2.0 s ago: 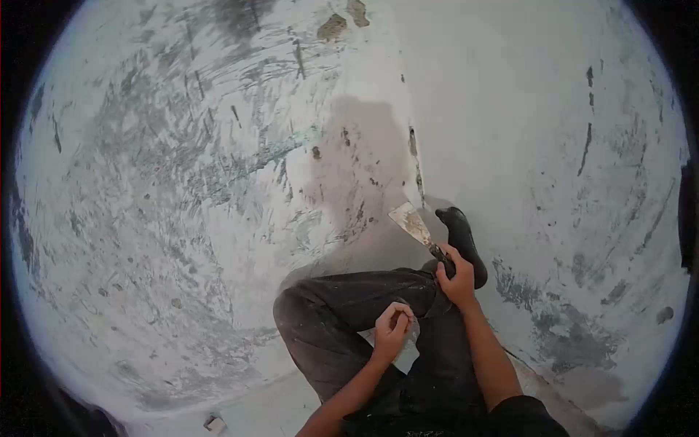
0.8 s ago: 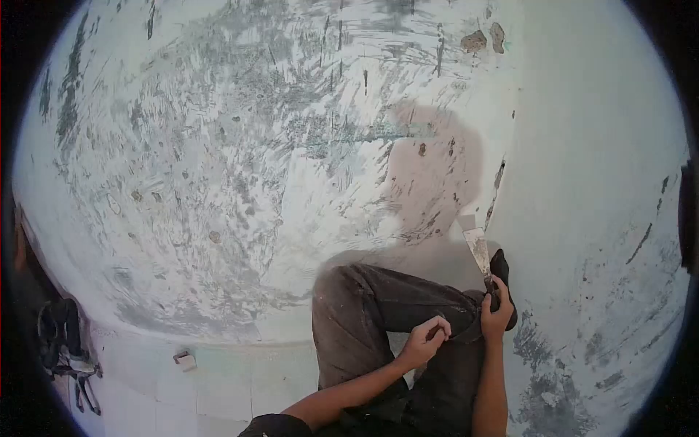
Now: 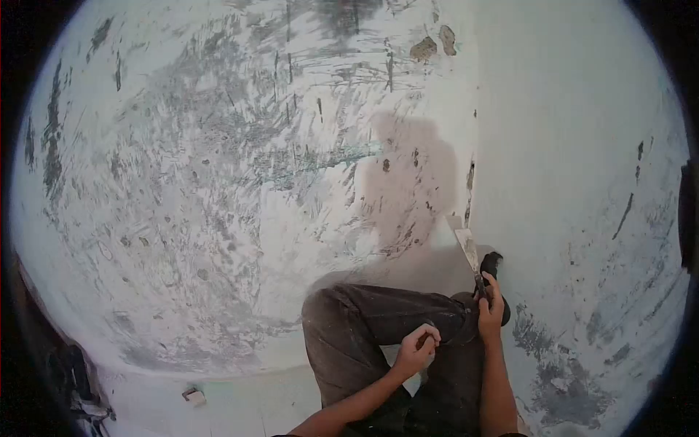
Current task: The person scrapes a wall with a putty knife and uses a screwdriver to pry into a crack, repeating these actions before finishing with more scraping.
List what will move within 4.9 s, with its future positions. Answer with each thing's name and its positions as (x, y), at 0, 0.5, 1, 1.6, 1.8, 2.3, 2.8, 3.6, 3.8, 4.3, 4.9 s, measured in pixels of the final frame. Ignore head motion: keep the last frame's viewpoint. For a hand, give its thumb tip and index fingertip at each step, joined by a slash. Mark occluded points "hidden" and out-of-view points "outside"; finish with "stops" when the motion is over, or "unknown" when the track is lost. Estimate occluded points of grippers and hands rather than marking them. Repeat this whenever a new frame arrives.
putty knife with black handle: (474, 267) (472, 276) (468, 282) (472, 285) (471, 281) (436, 154) (385, 104) (414, 100) (415, 104) (395, 92) (419, 83)
right hand: (481, 298)/(484, 276) (479, 296)/(477, 287) (474, 299)/(473, 293) (475, 298)/(476, 294) (477, 287)/(479, 287) (421, 116)/(435, 134) (389, 58)/(403, 86) (408, 79)/(426, 98) (432, 71)/(440, 97) (396, 53)/(411, 77) (431, 46)/(434, 68)

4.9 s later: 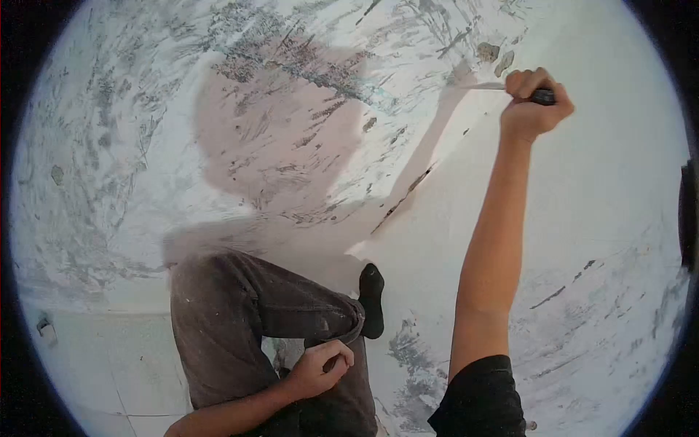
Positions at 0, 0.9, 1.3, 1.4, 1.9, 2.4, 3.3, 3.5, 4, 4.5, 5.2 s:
putty knife with black handle: (501, 87) (511, 77) (496, 100) (490, 121) (414, 278) (414, 286) (460, 134) (499, 130) (472, 112) (443, 110) (472, 96)
right hand: (551, 82)/(531, 94) (557, 68)/(542, 84) (524, 69)/(502, 91) (522, 97)/(501, 114) (419, 265)/(401, 265) (425, 258)/(410, 265) (442, 126)/(449, 140) (532, 160)/(520, 173) (513, 125)/(498, 144) (484, 112)/(476, 132) (518, 95)/(509, 120)

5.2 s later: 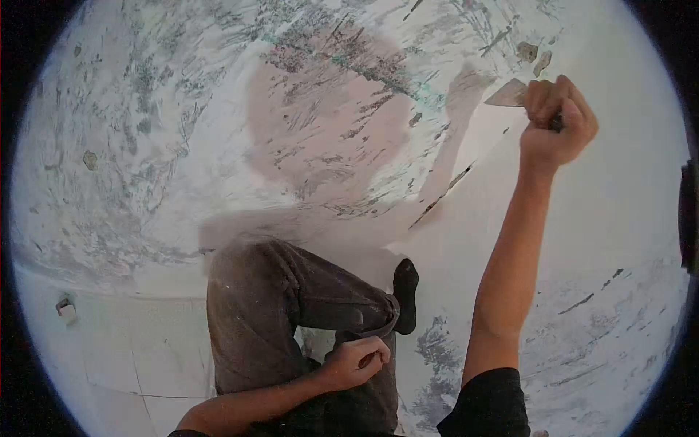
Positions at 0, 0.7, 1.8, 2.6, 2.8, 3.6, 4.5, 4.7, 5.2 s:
putty knife with black handle: (518, 96) (485, 94) (538, 96) (539, 88) (518, 101) (536, 113) (509, 108) (525, 101) (524, 108)
right hand: (561, 98)/(553, 122) (515, 73)/(511, 99) (590, 94)/(571, 117) (583, 71)/(569, 93) (555, 80)/(537, 100) (580, 108)/(565, 127) (548, 86)/(538, 109) (563, 89)/(557, 114) (574, 101)/(559, 119)

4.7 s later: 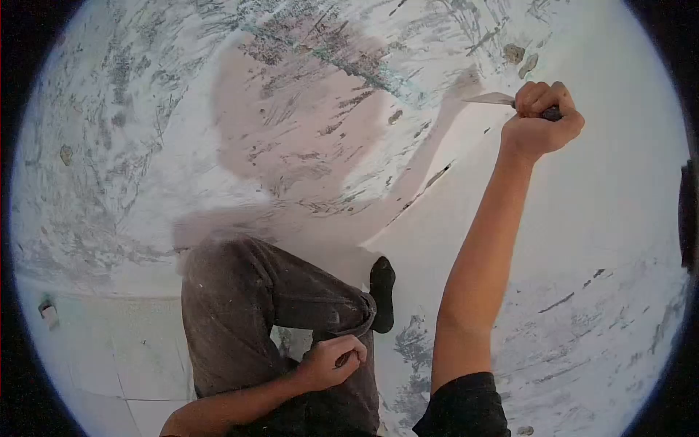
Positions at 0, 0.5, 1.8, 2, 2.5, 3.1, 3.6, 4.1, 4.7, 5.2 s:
putty knife with black handle: (510, 102) (509, 108) (468, 217) (431, 287) (420, 351) (419, 279) (398, 221) (395, 219) stops
left hand: (360, 354)/(361, 356) (357, 356)/(360, 356) (357, 352)/(359, 354) (359, 356)/(360, 358) (358, 348)/(357, 352) (355, 345)/(356, 351) (353, 344)/(355, 350) (386, 247)/(374, 238) (399, 201)/(390, 209) (403, 201)/(396, 211)
right hand: (550, 91)/(542, 116) (560, 104)/(544, 121) (503, 204)/(482, 224) (458, 290)/(439, 291) (428, 361)/(430, 357) (412, 305)/(429, 284) (391, 241)/(398, 225) (386, 243)/(394, 228) stops

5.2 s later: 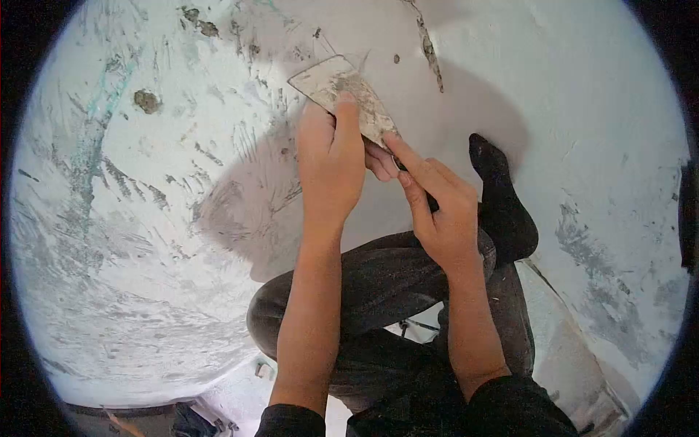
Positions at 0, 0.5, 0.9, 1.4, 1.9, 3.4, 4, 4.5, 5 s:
putty knife with black handle: (369, 120) (359, 131) (361, 126) (364, 121) (365, 121) (367, 115) (359, 100) (365, 128) (367, 124)
left hand: (351, 91)/(369, 108) (342, 107)/(354, 128) (338, 100)/(353, 125) (345, 95)/(352, 113) (346, 86)/(350, 95) (339, 71)/(341, 73) (325, 51)/(318, 49) (334, 96)/(334, 102) (348, 78)/(344, 101)
right hand: (403, 176)/(394, 132) (390, 184)/(390, 141) (394, 187)/(395, 148) (393, 180)/(395, 143) (393, 179)/(394, 139) (399, 175)/(397, 129) (381, 157)/(385, 108) (390, 194)/(385, 149) (388, 183)/(385, 137)

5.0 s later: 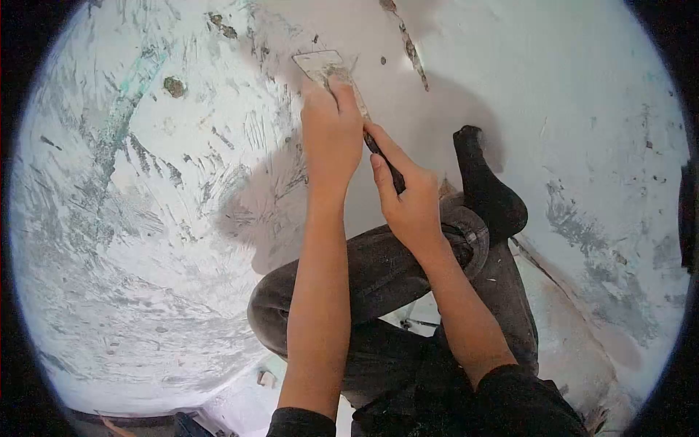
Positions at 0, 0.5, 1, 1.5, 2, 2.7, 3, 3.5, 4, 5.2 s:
putty knife with black handle: (357, 109) (356, 122) (354, 106) (357, 117) (363, 119) (357, 113) (359, 115) (365, 121) (368, 119) (376, 116)
left hand: (341, 73)/(338, 94) (338, 95)/(335, 107) (335, 72)/(329, 83) (333, 85)/(332, 86) (339, 77)/(334, 80) (335, 72)/(329, 79) (340, 78)/(337, 91) (348, 79)/(343, 92) (350, 74)/(344, 83) (360, 80)/(351, 91)
right hand: (377, 158)/(373, 119) (373, 171)/(370, 135) (371, 152)/(365, 117) (377, 168)/(370, 129) (383, 160)/(375, 121) (375, 154)/(370, 114) (375, 159)/(372, 120) (380, 168)/(378, 132) (383, 157)/(381, 122) (390, 157)/(387, 125)

